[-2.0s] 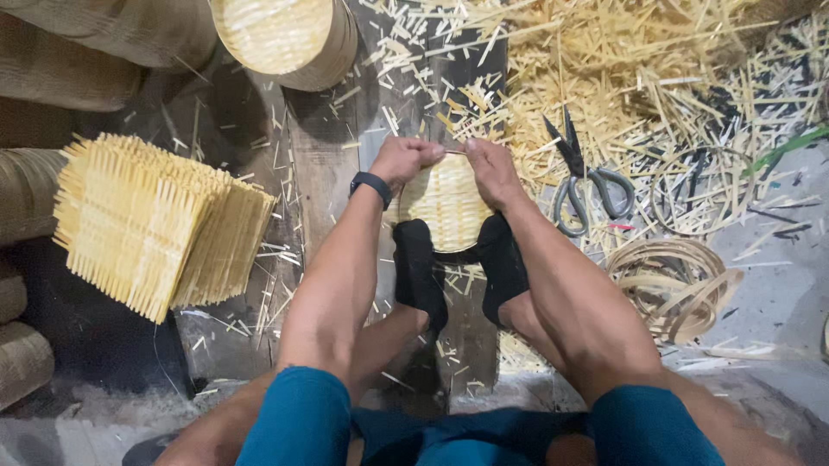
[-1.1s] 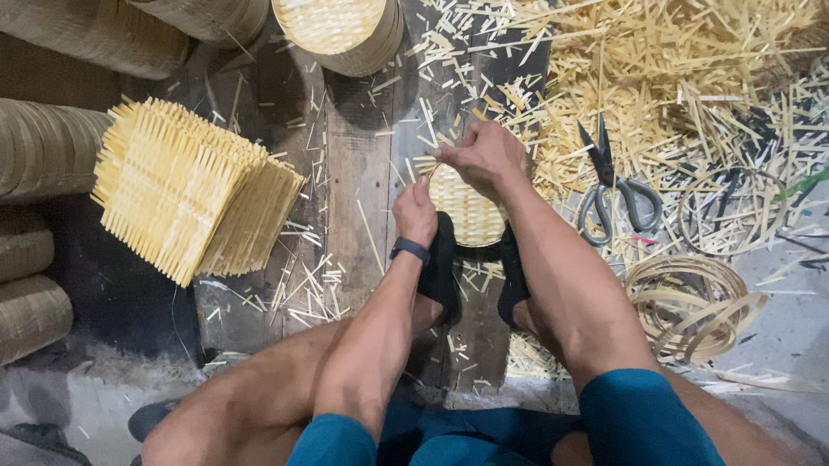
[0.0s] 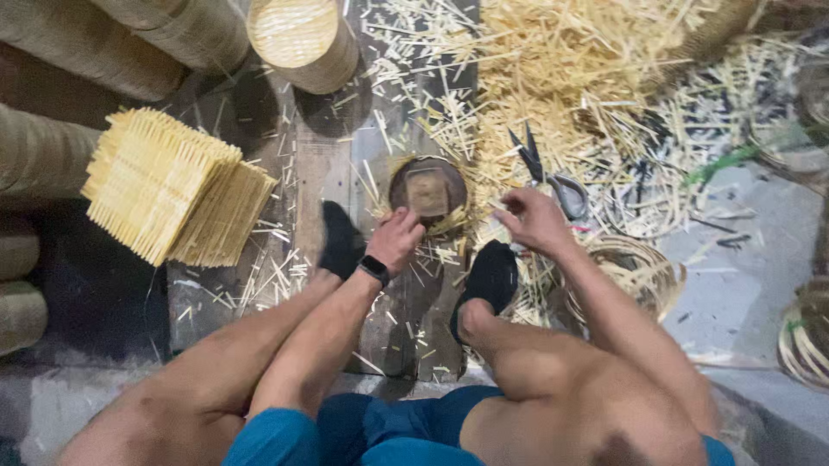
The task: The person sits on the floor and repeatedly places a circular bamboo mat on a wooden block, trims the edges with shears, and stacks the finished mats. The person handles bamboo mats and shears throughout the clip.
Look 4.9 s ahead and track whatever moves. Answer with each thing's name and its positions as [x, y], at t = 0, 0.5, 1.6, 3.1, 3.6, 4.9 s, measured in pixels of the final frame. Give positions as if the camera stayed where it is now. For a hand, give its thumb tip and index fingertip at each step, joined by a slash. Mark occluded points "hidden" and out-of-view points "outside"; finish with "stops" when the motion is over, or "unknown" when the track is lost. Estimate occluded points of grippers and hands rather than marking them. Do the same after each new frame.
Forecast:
round woven bamboo tray: [429, 198] [428, 194] [444, 190] [449, 195] [447, 194] [441, 192]
round dark wooden block: [427, 193] [420, 187] [447, 187] stops
large metal shears: [540, 177] [540, 177] [538, 205] [513, 197] [503, 192] [493, 182]
left hand: [412, 237]/[417, 228] [361, 198]/[358, 189] [453, 214]/[439, 162] [437, 216]/[463, 172] [462, 216]/[434, 163] [450, 217]/[439, 163]
right hand: [492, 212]/[503, 199] [421, 217]/[413, 160] [518, 227]/[526, 230] [525, 209]/[548, 201] [511, 211]/[539, 197] [506, 202]/[535, 182]

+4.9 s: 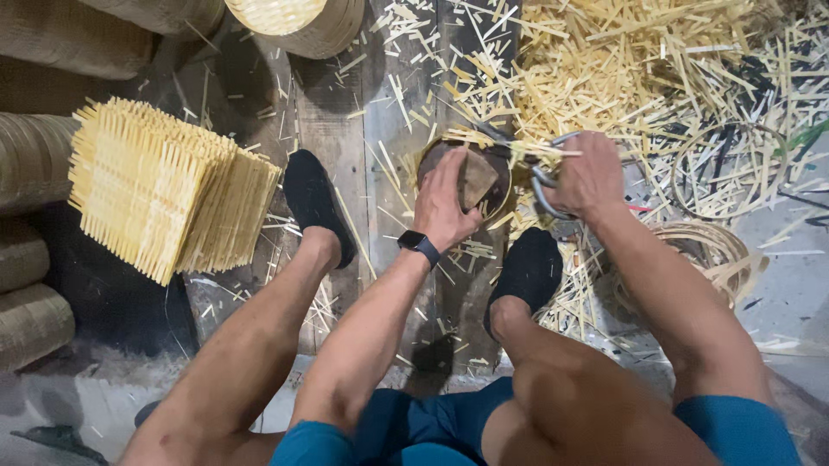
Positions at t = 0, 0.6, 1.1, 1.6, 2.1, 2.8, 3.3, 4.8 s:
round woven bamboo tray: [464, 181] [461, 180] [459, 173] [464, 180] [470, 184] [477, 194] [478, 194] [470, 174]
round dark wooden block: [469, 179] [467, 180] [462, 173] [468, 181] [474, 186] [476, 198] [476, 198] [490, 187]
large metal shears: [526, 155] [531, 159] [527, 153] [541, 160] [555, 146] [595, 122] stops
left hand: [474, 209]/[461, 146] [456, 218]/[475, 160] [470, 206]/[469, 154] [469, 215]/[473, 150] [475, 224]/[486, 158] [458, 158]/[452, 151] [432, 191]/[424, 198] [449, 182]/[453, 166]
right hand: [542, 179]/[578, 154] [552, 170]/[572, 156] [551, 172]/[577, 161] [560, 178]/[584, 173] [563, 175]/[586, 170] [510, 175]/[518, 171] [514, 205]/[516, 202] [477, 187]/[481, 179]

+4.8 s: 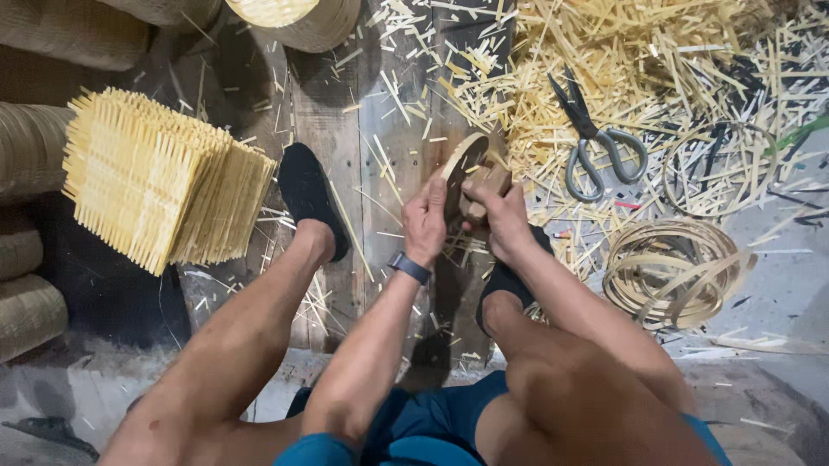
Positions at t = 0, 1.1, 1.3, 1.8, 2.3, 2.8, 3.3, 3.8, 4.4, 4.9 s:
round woven bamboo tray: [461, 171] [442, 131] [360, 20] outside outside outside outside stops
round dark wooden block: [482, 185] [581, 170] [584, 169] [582, 162] [582, 160] [584, 159] [492, 147] [452, 161] stops
square woven bamboo mat: [139, 179] [139, 179] [139, 179] [139, 179] [139, 179] [139, 179] [139, 179] [139, 179] [119, 170] [172, 143]
left hand: [440, 179]/[445, 163] [438, 194]/[449, 168] [360, 104]/[373, 85] [287, 14]/[295, 4] [288, 21]/[298, 9] [290, 26]/[296, 14] [445, 142]/[433, 129] [304, 140]/[284, 109] [153, 161]/[155, 153] [226, 156]/[215, 142]
right hand: [468, 184]/[473, 176] [562, 177]/[617, 150] [562, 176]/[620, 148] [563, 174]/[619, 144] [564, 174]/[620, 143] [563, 173]/[624, 139] [563, 134]/[527, 133] [488, 190]/[489, 192] [509, 197]/[508, 204] [511, 196]/[507, 202]

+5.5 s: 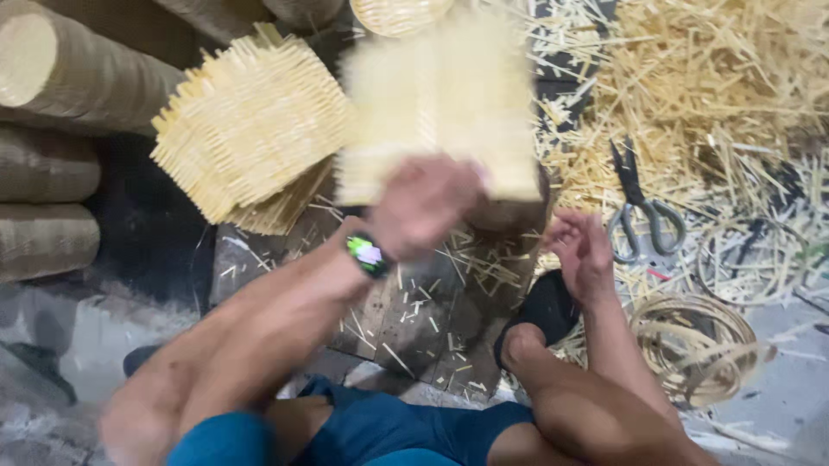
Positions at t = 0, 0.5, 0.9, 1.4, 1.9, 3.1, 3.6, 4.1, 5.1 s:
square woven bamboo mat: [438, 110] [511, 198] [510, 196] [524, 199] stops
thin bamboo hoop: [747, 261] [747, 261] [762, 268] [782, 276] [789, 229] [571, 196] [540, 238] [524, 193] [518, 203]
left hand: [448, 188]/[464, 168] [462, 192]/[446, 172] [458, 194]/[452, 181] [426, 175]/[401, 156] [501, 165]/[500, 138] [494, 138]/[528, 161] [512, 150]/[493, 174] [474, 143]/[477, 160] [472, 188]/[466, 180]
right hand: [588, 220]/[558, 218] [543, 216]/[557, 202] [545, 214]/[563, 202] [723, 272]/[737, 266] [760, 269]/[755, 260] [644, 162]/[630, 162] [607, 180]/[623, 221] [580, 199]/[580, 200] [563, 209]/[570, 204]

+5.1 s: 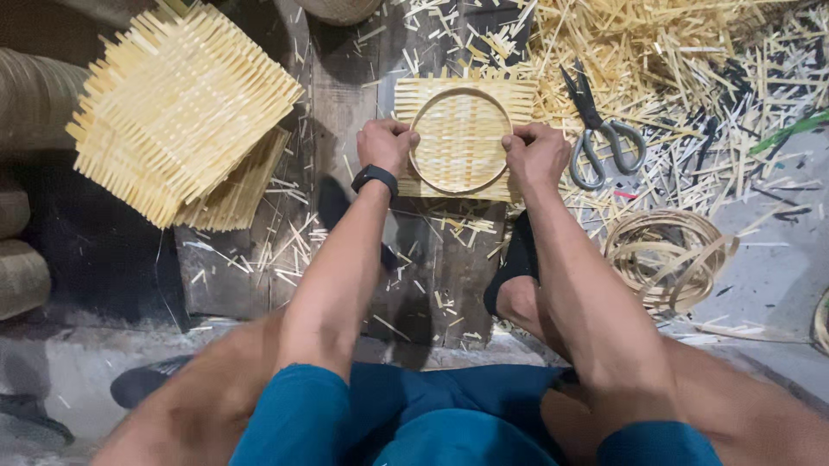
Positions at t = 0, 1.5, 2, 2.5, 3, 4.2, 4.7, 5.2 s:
round dark wooden block: hidden hidden hidden hidden hidden [470, 72] [460, 127] [462, 154]
square woven bamboo mat: [462, 138] [476, 146] [469, 148] [462, 138] [459, 145] [500, 91] [463, 139] [465, 162]
heap of bamboo offcuts: [622, 36] [622, 36] [622, 36] [622, 36] [622, 36] [622, 36] [622, 36] outside
left hand: [413, 135]/[406, 127] [465, 97]/[465, 93] [463, 90]/[465, 90] [463, 80]/[456, 88] [461, 82]/[450, 81] [476, 116]/[484, 102] [471, 124]/[453, 77] [491, 79]/outside
right hand: [508, 137]/[514, 130] [456, 195]/[452, 211] [486, 115]/[493, 100] [489, 79]/[487, 88] [494, 73]/[488, 91] [674, 175]/[692, 164] [596, 184]/[603, 165] [604, 134]/[612, 130]

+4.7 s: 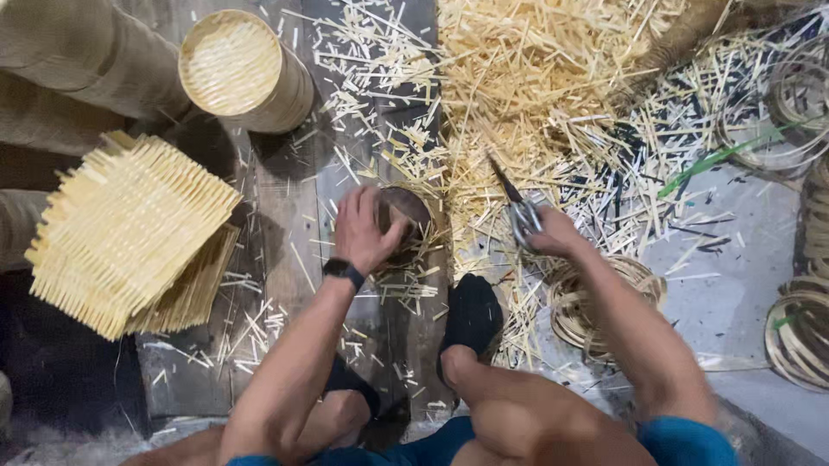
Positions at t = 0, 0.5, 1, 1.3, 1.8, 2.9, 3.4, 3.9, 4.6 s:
round dark wooden block: [400, 219] [407, 241] [407, 241] [407, 241] [404, 224] [419, 246] [408, 240] [412, 241] [415, 240]
large metal shears: [519, 207] [531, 199] outside [589, 113] [509, 249] [470, 230] [457, 221] [465, 224] [468, 221]
square woven bamboo mat: [404, 229] [411, 248] [411, 248] [411, 248] [404, 227] [418, 246] [407, 240] [411, 241] [414, 241]
heap of bamboo offcuts: [538, 84] [551, 46] outside [531, 85] stops
left hand: [398, 223]/[373, 190] [414, 179]/[380, 122] [411, 177]/[386, 121] [412, 181]/[382, 128] [422, 241]/[378, 202] [413, 278]/[410, 217] [413, 266]/[386, 213] [403, 268]/[402, 214] [417, 273]/[416, 219]
right hand: [534, 247]/[537, 229] [532, 202]/[540, 196] outside [571, 127]/[586, 134] [499, 267]/[520, 268] [484, 245]/[508, 231] [474, 243]/[497, 224] [479, 237]/[502, 231] [481, 237]/[505, 225]

